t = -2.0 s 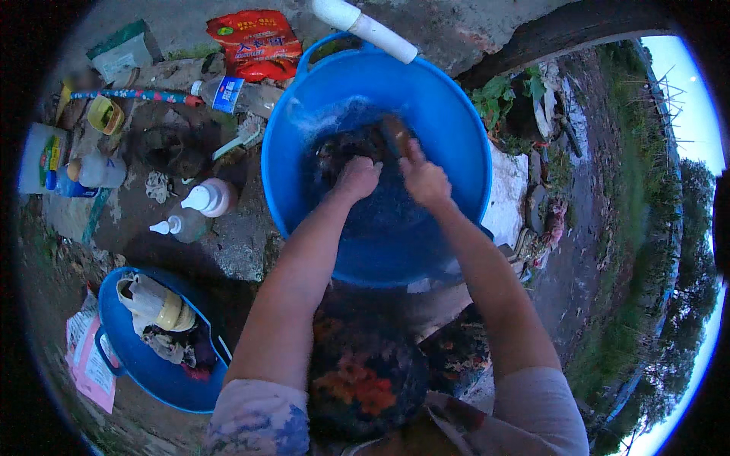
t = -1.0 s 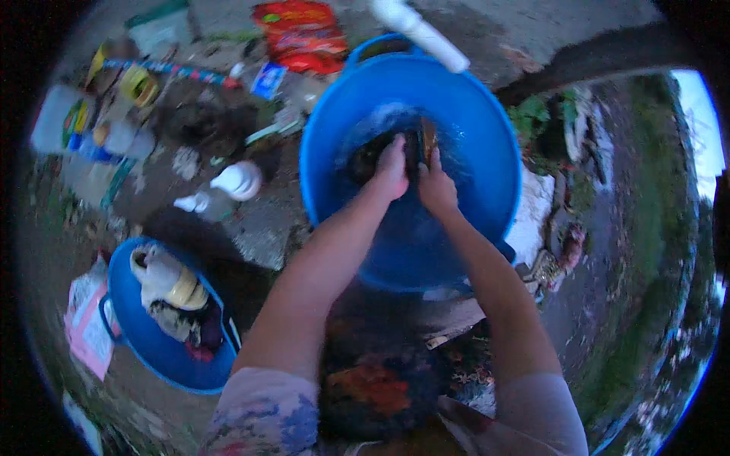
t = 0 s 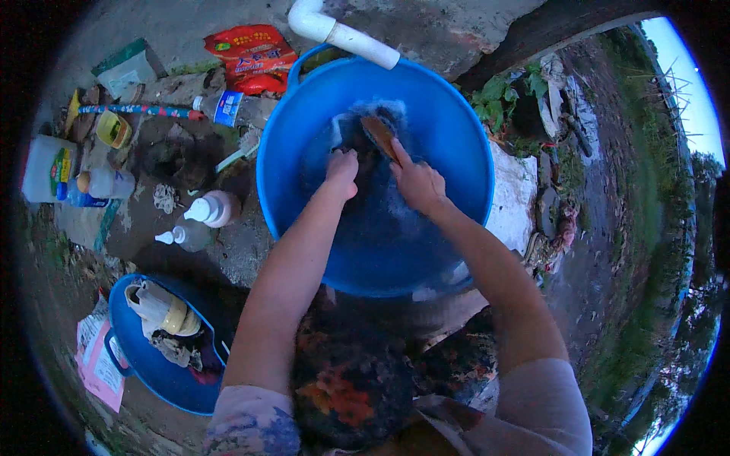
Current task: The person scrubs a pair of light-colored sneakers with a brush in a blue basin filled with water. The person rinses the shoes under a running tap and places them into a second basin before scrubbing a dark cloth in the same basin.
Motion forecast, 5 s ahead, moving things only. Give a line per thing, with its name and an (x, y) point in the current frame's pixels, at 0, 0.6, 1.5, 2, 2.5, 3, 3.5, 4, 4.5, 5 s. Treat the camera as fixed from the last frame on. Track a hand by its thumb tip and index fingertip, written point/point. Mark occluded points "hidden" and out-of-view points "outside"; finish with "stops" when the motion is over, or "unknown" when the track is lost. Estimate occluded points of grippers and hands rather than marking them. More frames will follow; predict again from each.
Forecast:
wooden scrub brush: (382, 139) (371, 141) (371, 167) (358, 158) (393, 160) (367, 177) (377, 148) (380, 155) (362, 149) (373, 139)
dark high-top shoe: (359, 157) (354, 166) (336, 173) (350, 162) (359, 172) (356, 182) (364, 177) (364, 191) (355, 193) (371, 191)
left hand: (348, 149)/(343, 150) (334, 150)/(340, 150) (357, 162)/(349, 159) (369, 187)/(377, 178) (354, 158)/(351, 164) (344, 144)/(353, 157) (351, 147)/(358, 158) (371, 164)/(364, 167) (343, 149)/(354, 156) (349, 151)/(359, 163)
right hand: (395, 166)/(399, 140) (385, 176)/(389, 143) (373, 191)/(385, 168) (372, 196)/(373, 166) (391, 182)/(403, 160) (369, 206)/(379, 182) (369, 171)/(384, 153) (381, 180)/(392, 160) (359, 176)/(371, 155) (369, 170)/(379, 148)

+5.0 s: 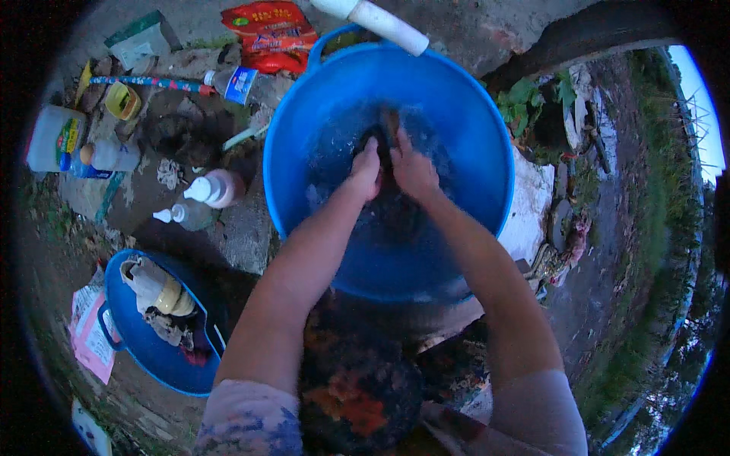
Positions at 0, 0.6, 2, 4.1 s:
wooden scrub brush: (395, 129) (392, 139) (409, 153) (412, 177)
dark high-top shoe: (387, 182) (389, 179) (369, 144) (392, 154)
left hand: (368, 139)/(377, 153) (361, 128)/(379, 144) (403, 193)/(396, 194) (398, 150)/(373, 134)
right hand: (388, 161)/(400, 139) (403, 163)/(409, 138) (417, 182)/(423, 155) (412, 188)/(413, 169)

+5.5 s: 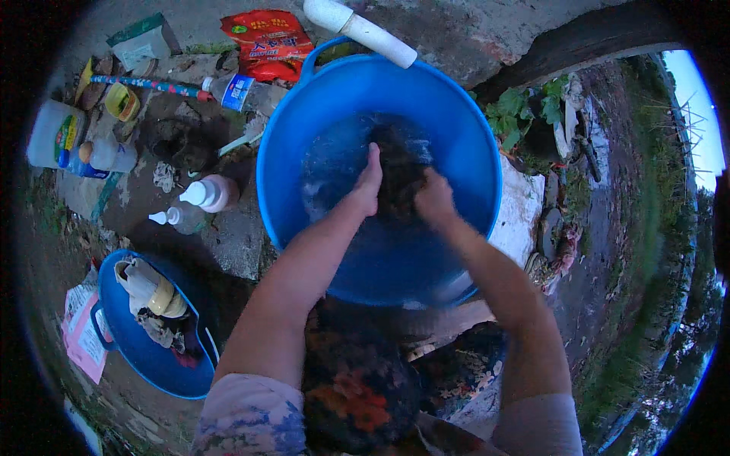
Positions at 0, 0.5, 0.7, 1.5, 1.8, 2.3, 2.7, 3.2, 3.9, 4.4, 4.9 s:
wooden scrub brush: hidden (403, 191) (401, 191) (421, 177) (421, 180) (443, 179) (428, 192) (411, 179) (394, 176) (415, 176) (466, 196)
dark high-top shoe: (398, 171) (379, 173) (378, 175) (394, 172) (389, 171) (386, 150) (391, 176) (396, 177) (381, 177) (381, 181) (365, 158)
left hand: (362, 140)/(375, 165) (354, 143)/(363, 165) (355, 144)/(372, 165) (363, 140)/(387, 161) (364, 136)/(380, 158) (340, 119)/(377, 126) (375, 145)/(394, 152) (386, 160)/(390, 168) (366, 141)/(385, 159) (364, 138)/(382, 158) (377, 169)/(367, 130)
right hand: (407, 193)/(410, 180) (411, 213)/(408, 192) (393, 197)/(397, 177) (415, 190)/(414, 174) (420, 189)/(419, 179) (452, 205)/(445, 177) (441, 209)/(435, 185) (413, 189)/(416, 172) (396, 191)/(400, 169) (425, 192)/(419, 175) (474, 235)/(483, 208)

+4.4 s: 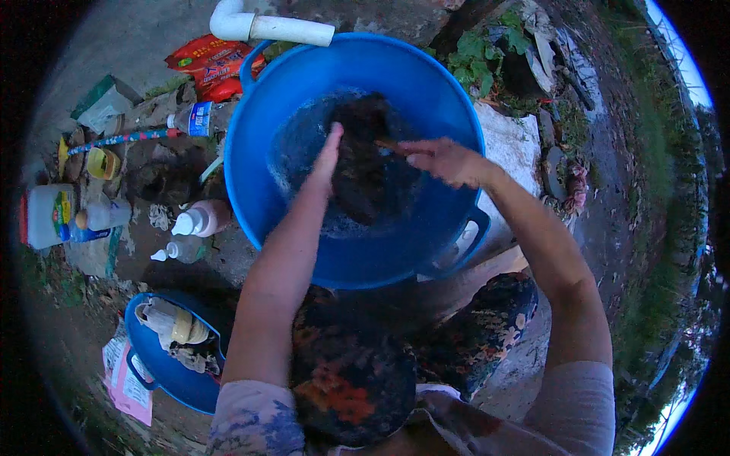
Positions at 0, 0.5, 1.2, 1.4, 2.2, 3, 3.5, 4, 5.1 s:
wooden scrub brush: (389, 146) (446, 152) (459, 132) (451, 131) (449, 128) (561, 255) (518, 282) (514, 204) (584, 214)
dark high-top shoe: (360, 160) (339, 142) (327, 120) (322, 146) (320, 130) (306, 121) (327, 162) (320, 130) (298, 75)
wooden board: (479, 277) (479, 277) (479, 277) (479, 277) (479, 277) (479, 277) (489, 269) (480, 209) (479, 228)
left hand: (330, 123)/(357, 136) (352, 148)/(331, 114) (331, 114)/(308, 72) (326, 143)/(311, 106) (327, 124)/(306, 87) (317, 108)/(296, 73) (339, 155)/(337, 121) (330, 121)/(307, 82) (321, 76)/(345, 16)
right hand: (402, 160)/(394, 144) (464, 191)/(468, 160) (458, 179)/(471, 151) (453, 182)/(467, 153) (454, 181)/(467, 153) (523, 247)/(525, 252) (500, 277)/(494, 278) (495, 204)/(491, 212) (556, 244)/(556, 242)

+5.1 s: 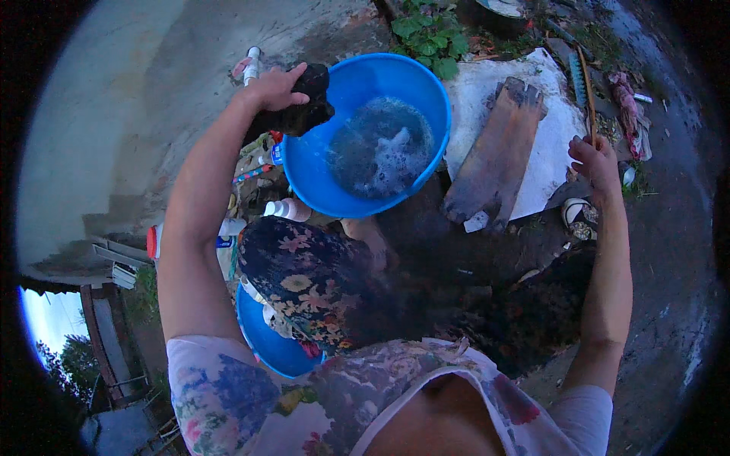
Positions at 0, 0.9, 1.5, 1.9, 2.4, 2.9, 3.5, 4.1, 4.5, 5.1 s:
wooden scrub brush: (585, 91) (594, 99) (598, 99) (630, 127) (592, 107) (578, 101) (458, 64) (393, 122) (386, 125) (391, 108)
dark high-top shoe: (294, 105) (294, 103) (359, 62) (528, 87) (508, 93) stops
dark high-top shoe: hidden hidden hidden hidden hidden (241, 202) (194, 148) (371, 152) (378, 166) (375, 140)
left hand: (305, 100)/(305, 65) (305, 96)/(307, 56) (386, 39)/(376, 12) (532, 94)/(522, 51) (443, 74)/(445, 56) (270, 193)/(267, 193) (201, 119)/(201, 127) (388, 172)/(388, 168) (399, 175)/(396, 162) (379, 137)/(381, 132)
right hand: (575, 140)/(580, 140) (583, 143)/(586, 146) (582, 147)/(586, 148) (611, 166)/(613, 169) (578, 147)/(580, 146) (576, 142)/(584, 137) (461, 126)/(469, 117) (403, 144)/(413, 135) (408, 147)/(415, 134) (407, 129)/(416, 113)

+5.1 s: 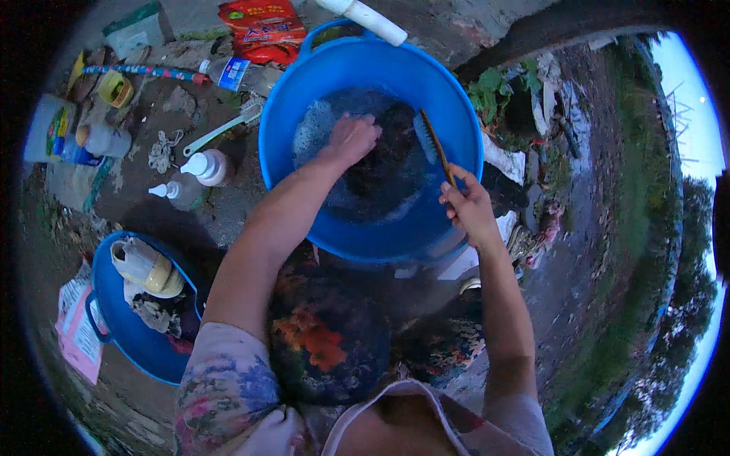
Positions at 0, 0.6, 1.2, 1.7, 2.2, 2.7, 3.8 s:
wooden scrub brush: (435, 147) (414, 137) (419, 132) (403, 145) (380, 147) (379, 134) (424, 127)
dark high-top shoe: (382, 154) (370, 152) (370, 172) (349, 131) (341, 133) (349, 141) (370, 141)
left hand: (370, 140)/(375, 136) (376, 134)/(374, 129) (380, 146)/(379, 137) (397, 142)/(399, 138) (368, 134)/(361, 134) (347, 121)/(349, 126) (381, 158)/(375, 163)
right hand: (443, 187)/(450, 170) (412, 171)/(420, 164) (428, 161)/(433, 153) (395, 159)/(405, 153) (382, 170)/(385, 175) (385, 162)/(400, 145) (412, 152)/(429, 141)

